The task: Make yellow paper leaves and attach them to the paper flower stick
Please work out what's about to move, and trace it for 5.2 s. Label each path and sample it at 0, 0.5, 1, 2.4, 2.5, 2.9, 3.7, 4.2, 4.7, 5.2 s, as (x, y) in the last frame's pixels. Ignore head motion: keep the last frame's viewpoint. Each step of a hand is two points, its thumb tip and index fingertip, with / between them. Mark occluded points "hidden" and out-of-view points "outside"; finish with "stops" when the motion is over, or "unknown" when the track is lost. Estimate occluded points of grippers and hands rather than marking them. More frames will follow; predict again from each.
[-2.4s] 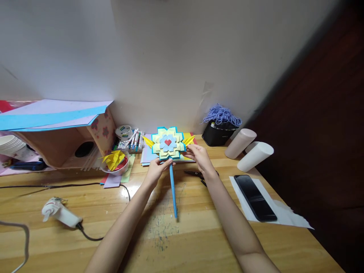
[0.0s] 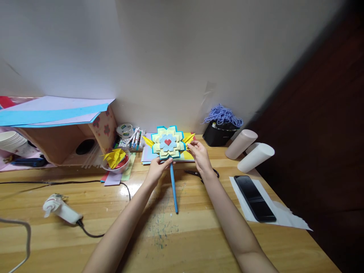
paper flower on blue stick: (168, 149) (165, 148) (167, 148) (168, 150) (169, 150) (166, 151) (152, 165) (147, 169) stops
yellow pleated paper leaves: (188, 139) (184, 136) (183, 139) (145, 143) (145, 142) (140, 147) (166, 148) (167, 152) (165, 151) (166, 148)
left hand: (174, 159)/(172, 158) (172, 158)/(171, 156) (169, 157)/(164, 155) (148, 147)/(149, 152) (148, 147)/(149, 152) (147, 145)/(148, 153) (164, 142)/(163, 139) (172, 152)/(168, 152) (164, 155)/(170, 152) (165, 151)/(169, 151)
right hand: (188, 144)/(191, 144) (177, 159)/(173, 155) (167, 158)/(167, 156) (164, 162)/(163, 159) (164, 161)/(164, 158) (163, 163)/(164, 160) (156, 179)/(155, 174) (155, 183)/(153, 177) (155, 181)/(156, 177) (156, 179)/(156, 174)

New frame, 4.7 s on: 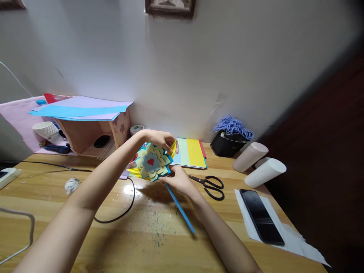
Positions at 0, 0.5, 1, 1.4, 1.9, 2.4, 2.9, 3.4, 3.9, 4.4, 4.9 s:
paper flower on blue stick: (154, 167) (155, 165) (156, 165) (171, 151) (171, 151) (171, 151) (169, 149) (169, 149) (158, 145) (51, 160) outside
yellow pleated paper leaves: (172, 151) (174, 149) (173, 149) (190, 144) (152, 148) (152, 146) (191, 145) (193, 146) (193, 152) (177, 167) (177, 167)
white hot glue gun: (73, 186) (73, 186) (73, 186) (73, 186) (73, 186) (73, 186) (73, 186) (73, 186) (73, 186) (73, 186) (22, 209)
left hand: (170, 155)/(177, 153) (172, 151)/(176, 153) (179, 140)/(183, 146) (163, 149)/(169, 151) (170, 168)/(170, 165) (172, 173)/(167, 164) (171, 171)/(168, 163) (171, 172)/(168, 161) (151, 172)/(155, 166) (44, 203)/(61, 190) (8, 219)/(25, 209)
right hand: (160, 178)/(161, 175) (161, 177)/(161, 172) (162, 175)/(162, 171) (170, 163)/(171, 162) (169, 163)/(168, 161) (168, 162)/(168, 160) (172, 161)/(168, 160) (173, 158)/(171, 158) (186, 155)/(187, 156) (143, 184)/(144, 189) (71, 199)/(74, 199)

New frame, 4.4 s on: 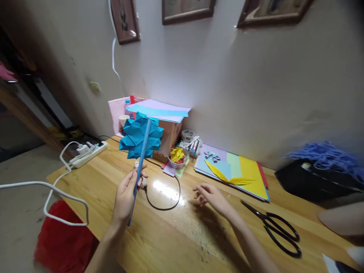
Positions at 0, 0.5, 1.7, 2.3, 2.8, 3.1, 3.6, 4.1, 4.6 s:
paper flower on blue stick: (143, 143) (107, 155) (127, 155) (127, 156) (100, 153) (128, 133) (217, 120) (222, 134) (234, 148)
yellow pleated paper leaves: (229, 180) (229, 180) (229, 180) (229, 180) (229, 180) (229, 180) (226, 176) (239, 172) (237, 175)
white hot glue gun: (141, 178) (136, 170) (143, 171) (147, 170) (140, 168) stops
left hand: (138, 172)/(144, 166) (112, 173)/(116, 170) (125, 178)/(129, 184) (124, 178)/(130, 182) (104, 181)/(111, 180) (126, 169)/(132, 164) (207, 149)/(208, 150) (217, 154)/(216, 154) (226, 169)/(224, 169)
right hand: (194, 186)/(193, 191) (137, 175)/(137, 175) (146, 178)/(150, 186) (146, 178)/(151, 185) (139, 176)/(140, 178) (130, 174)/(130, 174) (240, 182)/(234, 173) (249, 178)/(247, 177) (263, 181)/(257, 178)

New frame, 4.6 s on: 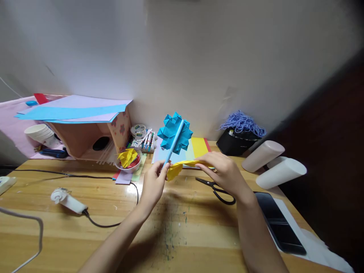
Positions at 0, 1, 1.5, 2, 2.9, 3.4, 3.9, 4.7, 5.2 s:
paper flower on blue stick: (174, 139) (145, 135) (145, 132) (117, 129) (130, 133) (162, 133) (164, 141) (158, 143) (155, 145)
yellow pleated paper leaves: (181, 166) (166, 162) (167, 170) (156, 163) (167, 165) (188, 144) (172, 144) (164, 148) (160, 151)
left hand: (170, 164)/(171, 163) (161, 160)/(156, 158) (161, 159)/(153, 155) (149, 156)/(140, 156) (158, 160)/(151, 160) (153, 157)/(159, 163) (161, 166)/(163, 176) (157, 160)/(165, 170) (158, 160)/(162, 174)
right hand: (199, 165)/(196, 163) (168, 178)/(169, 174) (174, 180)/(173, 176) (161, 174)/(161, 170) (173, 161)/(171, 158) (193, 142)/(191, 139) (177, 141)/(173, 138) (168, 145)/(168, 142) (165, 147)/(166, 145)

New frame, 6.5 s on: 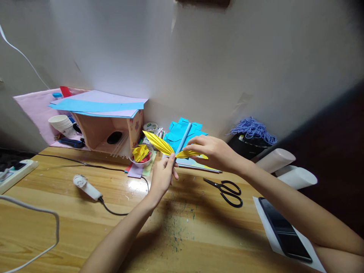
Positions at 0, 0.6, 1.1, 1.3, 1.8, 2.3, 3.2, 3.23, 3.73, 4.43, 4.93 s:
paper flower on blue stick: (184, 139) (186, 139) (188, 139) (188, 138) (190, 139) (190, 139) (189, 139) (189, 139) (188, 139) (190, 140) (193, 140)
yellow pleated paper leaves: (172, 152) (174, 153) (176, 154) (176, 154) (181, 158) (177, 156) (176, 155) (176, 155) (175, 155) (182, 160) (185, 160)
left hand: (175, 154)/(177, 167) (177, 156)/(178, 169) (179, 158)/(179, 171) (179, 158)/(179, 171) (180, 160)/(179, 172) (180, 159)/(181, 173) (180, 160)/(180, 174) (180, 160)/(180, 174) (180, 159)/(180, 174) (180, 158)/(178, 171) (184, 161)/(183, 169)
right hand: (193, 157)/(185, 152) (194, 157)/(187, 154) (185, 159)/(184, 160) (187, 160)/(186, 159) (187, 165)/(190, 165) (189, 161)/(190, 161) (184, 161)/(184, 163) (184, 161)/(184, 163) (185, 163)/(184, 162) (208, 162)/(214, 160) (211, 158)/(214, 154)

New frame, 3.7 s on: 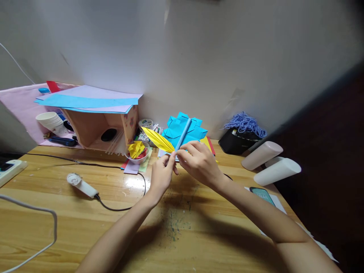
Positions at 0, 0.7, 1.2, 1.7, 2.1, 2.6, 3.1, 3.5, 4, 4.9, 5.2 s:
paper flower on blue stick: (183, 134) (185, 135) (188, 135) (169, 128) (161, 129) (163, 129) (163, 131) (155, 134) (155, 135) (180, 141) (182, 141)
yellow pleated paper leaves: (171, 149) (177, 155) (180, 155) (166, 147) (159, 147) (172, 135) (168, 141) (163, 144) (162, 146) (180, 150) (182, 150)
left hand: (175, 154)/(176, 168) (176, 153)/(174, 165) (179, 155)/(178, 163) (166, 149)/(166, 160) (163, 149)/(165, 154) (168, 148)/(171, 147) (167, 147)/(170, 150) (162, 147)/(162, 151) (163, 147)/(161, 149) (182, 155)/(179, 157) (183, 156)/(180, 158)
right hand: (180, 157)/(179, 156) (203, 155)/(209, 153) (205, 151)/(208, 148) (214, 149)/(215, 145) (158, 178)/(155, 175) (172, 167)/(169, 168) (177, 170)/(177, 173) (174, 173)/(174, 175) (168, 170)/(163, 175) (204, 142)/(197, 148) (205, 142)/(200, 150)

